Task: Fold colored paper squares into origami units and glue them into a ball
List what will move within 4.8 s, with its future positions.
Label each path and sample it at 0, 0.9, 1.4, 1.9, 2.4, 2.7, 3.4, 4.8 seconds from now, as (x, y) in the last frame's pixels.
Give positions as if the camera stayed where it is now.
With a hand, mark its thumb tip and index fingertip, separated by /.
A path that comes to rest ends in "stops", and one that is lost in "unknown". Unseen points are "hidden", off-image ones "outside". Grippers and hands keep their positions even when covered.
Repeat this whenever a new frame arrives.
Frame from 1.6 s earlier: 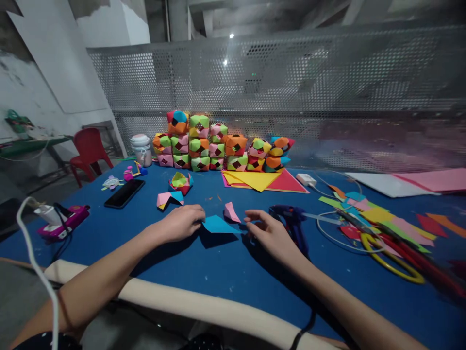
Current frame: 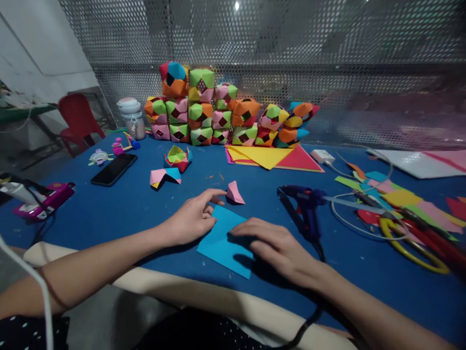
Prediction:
blue paper square: (228, 240) (235, 242) (234, 243) (238, 245) (238, 245) (240, 242) (240, 206) (239, 218)
left hand: (214, 220)/(228, 197) (212, 227)/(216, 234) (213, 235)/(218, 244) (226, 243)/(228, 241) (227, 247)/(227, 240) (229, 240)/(225, 231) (224, 203)/(225, 198) (227, 214)/(223, 211)
right hand: (246, 243)/(232, 238) (248, 244)/(243, 240) (247, 243)/(240, 240) (254, 254)/(243, 246) (250, 243)/(238, 232) (253, 238)/(254, 236) (251, 212)/(245, 207) (252, 216)/(258, 221)

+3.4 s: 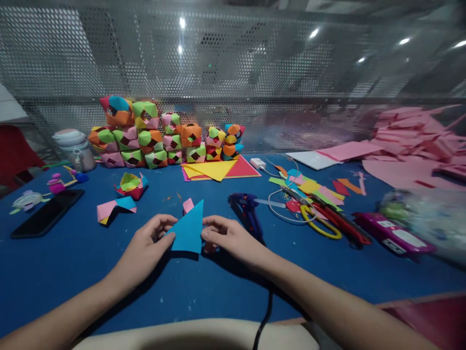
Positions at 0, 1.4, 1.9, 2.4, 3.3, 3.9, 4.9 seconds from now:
blue paper square: (188, 231) (192, 243) (197, 250) (188, 262) (186, 264) (186, 264) (189, 268)
left hand: (176, 231)/(178, 225) (181, 241)/(178, 238) (173, 244)/(181, 243) (168, 243)/(175, 247) (164, 244)/(170, 250) (164, 244)/(171, 249) (184, 260)/(186, 259)
right hand: (200, 234)/(198, 229) (205, 237)/(212, 240) (206, 244)/(208, 246) (203, 261)/(201, 260) (203, 269)/(197, 271) (204, 272)/(198, 274) (204, 278)/(196, 275)

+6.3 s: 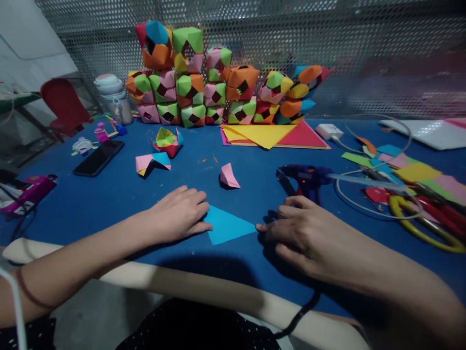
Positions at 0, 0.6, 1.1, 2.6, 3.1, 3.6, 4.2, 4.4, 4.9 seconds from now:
blue paper square: (226, 226) (220, 224) (224, 225) (230, 206) (228, 199) (226, 204) (223, 201) (224, 199) (220, 211)
left hand: (212, 228)/(199, 218) (211, 228)/(204, 222) (207, 225)/(202, 219) (207, 200)/(208, 206) (207, 192)/(211, 197) (211, 194)/(215, 192) (210, 197)/(210, 191) (211, 204)/(211, 193) (206, 204)/(216, 199)
right hand: (271, 240)/(280, 253) (249, 238)/(229, 237) (262, 230)/(251, 241) (254, 191)/(248, 178) (247, 190)/(251, 171) (244, 207)/(241, 171) (230, 192)/(234, 170) (228, 186)/(229, 170) (231, 201)/(226, 186)

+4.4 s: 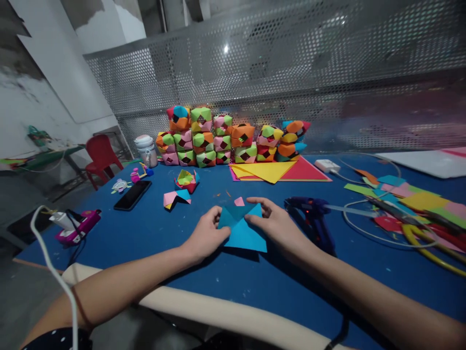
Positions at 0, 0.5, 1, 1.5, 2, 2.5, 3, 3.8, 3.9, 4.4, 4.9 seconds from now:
blue paper square: (242, 227) (240, 238) (238, 228) (236, 238) (237, 246) (238, 248) (238, 231) (240, 233) (239, 233) (238, 232) (234, 222)
left hand: (232, 231)/(231, 221) (227, 232)/(235, 227) (229, 222)/(226, 219) (220, 226)/(227, 224) (221, 235)/(240, 232) (226, 238)/(240, 236) (225, 218)/(227, 209) (230, 222)/(230, 211) (231, 221)/(233, 214) (234, 228)/(231, 212) (225, 211)/(224, 208)
right hand: (245, 216)/(244, 202) (249, 229)/(243, 215) (250, 228)/(244, 214) (250, 234)/(238, 219) (253, 241)/(236, 231) (256, 242)/(248, 244) (249, 226)/(244, 221) (247, 223)/(254, 228) (247, 223)/(254, 228) (247, 225)/(246, 225) (251, 220)/(246, 220)

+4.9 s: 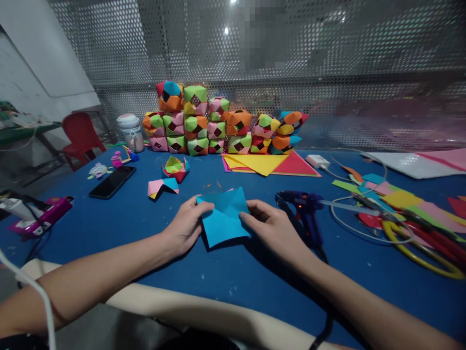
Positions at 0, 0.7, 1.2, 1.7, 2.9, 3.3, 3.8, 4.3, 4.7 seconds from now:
blue paper square: (224, 217) (225, 222) (227, 223) (229, 226) (232, 237) (229, 237) stops
left hand: (215, 204)/(214, 201) (221, 220)/(224, 209) (222, 217)/(226, 207) (224, 222)/(225, 212) (227, 224)/(237, 226) (226, 226)/(231, 230) (229, 223)/(229, 228) (226, 225)/(226, 227) (220, 230)/(228, 227)
right hand: (242, 214)/(236, 214) (238, 214)/(237, 203) (240, 214)/(240, 203) (237, 216)/(239, 205) (239, 219)/(239, 219) (235, 226)/(229, 222) (236, 221)/(233, 225) (234, 224)/(231, 225) (239, 228)/(226, 230)

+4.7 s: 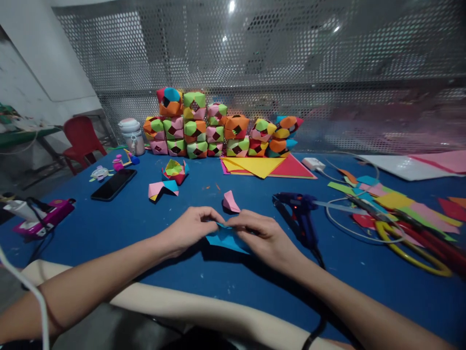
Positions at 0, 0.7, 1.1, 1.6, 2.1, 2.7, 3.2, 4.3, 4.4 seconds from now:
blue paper square: (226, 237) (221, 241) (225, 238) (222, 238) (222, 235) (220, 253) (226, 236) stops
left hand: (219, 230)/(227, 227) (224, 231)/(226, 227) (221, 229)/(228, 224) (219, 225)/(227, 228) (212, 232)/(233, 228) (222, 233)/(225, 235) (218, 225)/(215, 226) (216, 225)/(210, 225) (216, 225)/(210, 224)
right hand: (237, 228)/(225, 230) (234, 233)/(224, 227) (231, 228)/(229, 232) (230, 227)/(225, 231) (235, 226)/(229, 234) (229, 234)/(225, 237) (233, 221)/(233, 214) (238, 223)/(235, 227) (239, 227)/(232, 229)

